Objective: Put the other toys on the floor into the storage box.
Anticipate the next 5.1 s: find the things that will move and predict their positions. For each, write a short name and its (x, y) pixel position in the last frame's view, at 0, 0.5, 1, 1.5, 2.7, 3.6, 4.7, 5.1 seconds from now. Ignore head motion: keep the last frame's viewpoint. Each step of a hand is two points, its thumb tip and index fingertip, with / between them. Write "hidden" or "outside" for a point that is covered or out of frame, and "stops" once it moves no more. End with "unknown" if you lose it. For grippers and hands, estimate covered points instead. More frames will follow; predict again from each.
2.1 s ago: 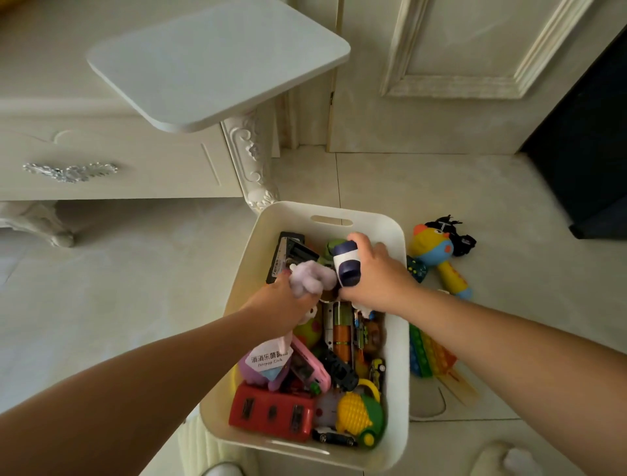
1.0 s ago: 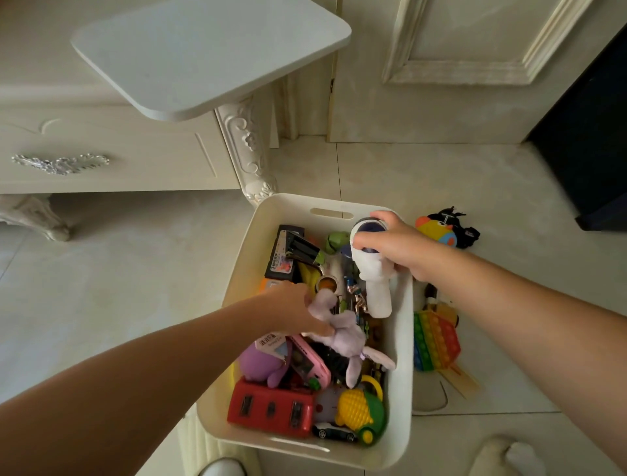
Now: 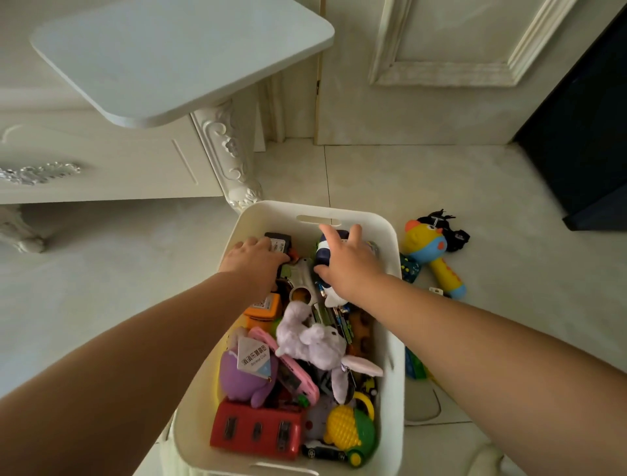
white and navy toy gun: (331, 263) (346, 257) stops
rainbow pop-it toy: (415, 365) (415, 365) (429, 346) (454, 269) (236, 291) (226, 283) (283, 256) (289, 246)
yellow toy construction truck: (435, 309) (435, 309) (435, 309) (435, 309) (299, 298) (263, 319) (265, 310) (265, 310)
left hand: (278, 280)/(291, 249) (402, 226)/(425, 231) (437, 275)/(454, 271) (441, 253)/(442, 223) (245, 262)/(238, 243) (226, 258)/(228, 247) (285, 259)/(280, 222) (313, 267)/(314, 239)
right hand: (314, 265)/(322, 224) (451, 209)/(439, 218) (429, 326)/(423, 319) (443, 267)/(445, 271) (287, 315)/(285, 284) (270, 325)/(257, 303) (309, 255)/(305, 237) (399, 230)/(380, 220)

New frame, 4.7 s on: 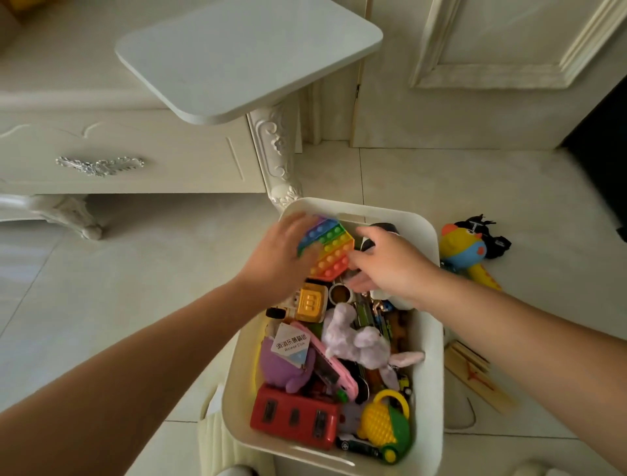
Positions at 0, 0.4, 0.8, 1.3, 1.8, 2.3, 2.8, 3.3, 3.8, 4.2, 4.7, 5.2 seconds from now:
bamboo clappers with red string: (476, 375) (476, 375) (476, 375) (478, 333) (486, 250) (419, 240) (381, 260) (290, 263) (310, 320) (316, 341) (300, 358) (294, 420)
yellow and blue duck toy: (464, 252) (464, 252) (464, 252) (464, 252) (464, 252) (466, 255) (488, 240) (385, 359) (378, 390) (381, 385) (395, 383) (395, 383)
left hand: (328, 252)/(324, 218) (351, 264)/(352, 237) (419, 248)/(417, 233) (478, 269)/(493, 248) (499, 209)/(504, 231) (445, 209)/(446, 231) (411, 227)/(409, 250) (324, 228)/(323, 250) (349, 295)/(338, 304) (353, 318)/(347, 319) (309, 379)/(335, 341) (294, 410)/(306, 393)
right hand: (351, 249)/(347, 233) (442, 230)/(424, 219) (462, 331)/(468, 309) (471, 320)/(475, 318) (519, 221)/(497, 229) (472, 308)/(464, 292) (502, 244)/(509, 245) (421, 280)/(421, 286) (351, 405)/(360, 332) (353, 398)/(367, 337) (328, 358)/(346, 340) (318, 434)/(321, 427)

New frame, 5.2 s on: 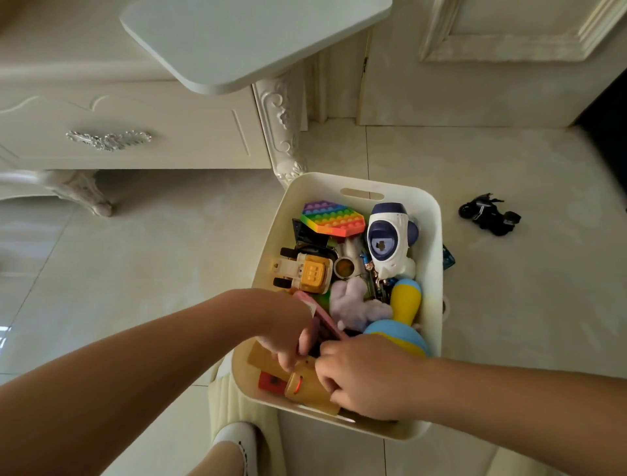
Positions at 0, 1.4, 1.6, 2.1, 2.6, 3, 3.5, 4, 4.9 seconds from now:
teal bead puzzle can: (448, 257) (446, 248) (474, 209) (413, 185) (381, 192) (333, 278) (329, 346) (321, 343) (329, 342)
green toy animal: (437, 261) (437, 261) (437, 261) (445, 245) (452, 230) (396, 260) (357, 314) (351, 355) (367, 398)
left hand: (300, 371)/(311, 357) (441, 201)/(459, 180) (469, 227)/(473, 169) (436, 206)/(421, 156) (399, 219)/(387, 170) (344, 316)/(343, 260) (333, 344)/(336, 309) (323, 343)/(335, 312) (308, 366)/(333, 308)
right hand: (322, 392)/(325, 385) (451, 248)/(444, 241) (488, 212)/(492, 187) (422, 260)/(424, 243) (432, 229)/(448, 220) (370, 267)/(361, 251) (341, 334)/(326, 305) (347, 388)/(319, 347) (368, 387)/(349, 367)

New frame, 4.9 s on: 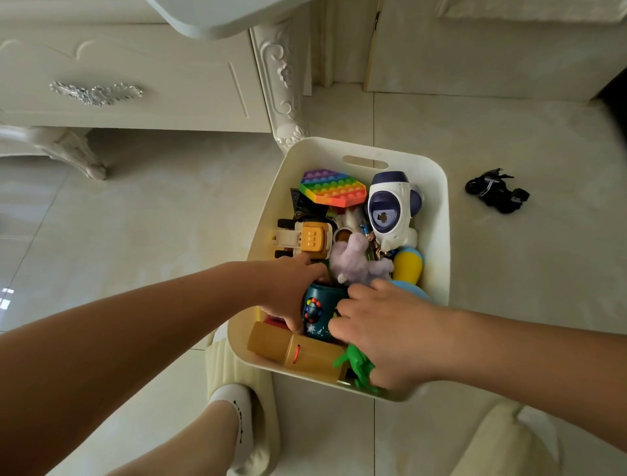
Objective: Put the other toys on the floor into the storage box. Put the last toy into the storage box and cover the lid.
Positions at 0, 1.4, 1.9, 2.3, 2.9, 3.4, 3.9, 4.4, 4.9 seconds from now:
green toy animal: (360, 367) (374, 376) stops
coiled white toy snake: (438, 283) (438, 283) (433, 296) (507, 191) (402, 140) (293, 260) (288, 271) stops
left hand: (303, 334)/(329, 279) (460, 187)/(473, 187) (458, 191)/(472, 188) (496, 209)/(501, 177) (378, 145)/(393, 145) (295, 256)/(295, 239) (379, 138)/(396, 135) (483, 144)/(499, 141) (473, 140)/(492, 138)
right hand: (361, 356)/(344, 336) (441, 276)/(439, 253) (434, 283)/(438, 273) (505, 196)/(516, 185) (394, 244)/(383, 227) (311, 239)/(314, 232) (469, 141)/(463, 132) (487, 212)/(488, 191) (477, 212)/(489, 177)

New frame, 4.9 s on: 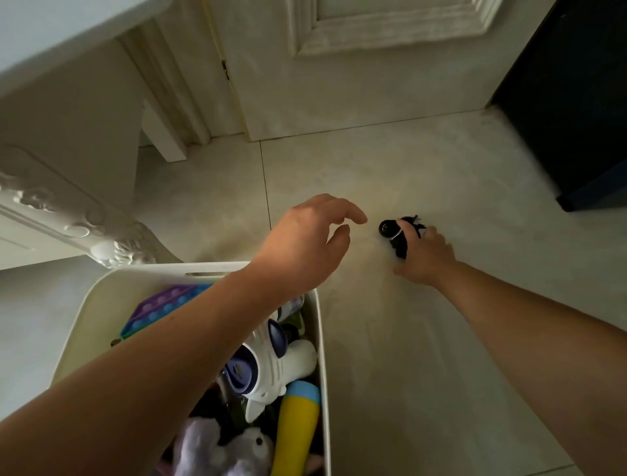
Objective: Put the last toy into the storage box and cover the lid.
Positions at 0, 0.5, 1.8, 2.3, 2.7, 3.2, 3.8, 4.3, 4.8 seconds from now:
white and navy toy gun: (263, 363) (263, 363) (263, 363) (241, 380) (216, 405) (202, 418) (144, 451) hidden hidden
black toy motorcycle: (404, 236) (382, 265) outside (233, 439) (247, 460) (234, 421) (238, 404) (341, 397) (341, 397)
white storage box: (196, 378) (196, 378) (196, 378) (196, 378) (196, 378) (196, 378) (196, 378) (214, 449) (300, 392)
left hand: (341, 225)/(365, 216) (326, 248)/(354, 234) (149, 445)/(151, 369) (189, 429)/(182, 383) (230, 451)/(240, 372) (225, 376)/(215, 337) (237, 411)/(217, 327) (33, 462)/(33, 368) (199, 284)/(217, 249)
right hand: (394, 268)/(399, 222) (372, 270)/(383, 236) (179, 434)/(172, 366) (275, 353)/(237, 309) (256, 350)/(230, 304) (276, 331)/(234, 305) (232, 396)/(230, 322) (319, 292)/(296, 274) (465, 350)/(453, 332)

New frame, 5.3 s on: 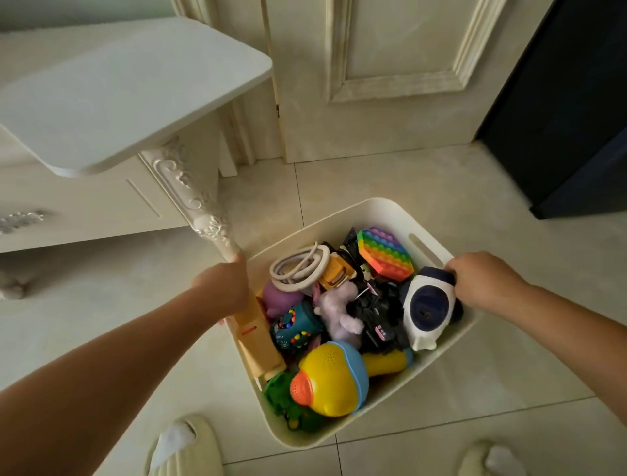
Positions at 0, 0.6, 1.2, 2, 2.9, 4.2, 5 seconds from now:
white storage box: (348, 319) (348, 285) (348, 300) (348, 300) (348, 300) (337, 211) (336, 187)
white box lid: (127, 90) (127, 90) (127, 90) (308, 163) (354, 275) (339, 143) (339, 129)
left hand: (239, 283)/(239, 250) (260, 240)/(249, 213) (117, 158)/(129, 187) (183, 221)/(199, 202) (250, 306)/(236, 325) (266, 191)/(257, 189) (268, 157)/(263, 172)
right hand: (461, 281)/(446, 282) (459, 324)/(460, 319) (259, 201)/(250, 183) (470, 155)/(458, 183) (434, 284)/(472, 301) (417, 176)/(420, 162) (404, 146)/(411, 135)

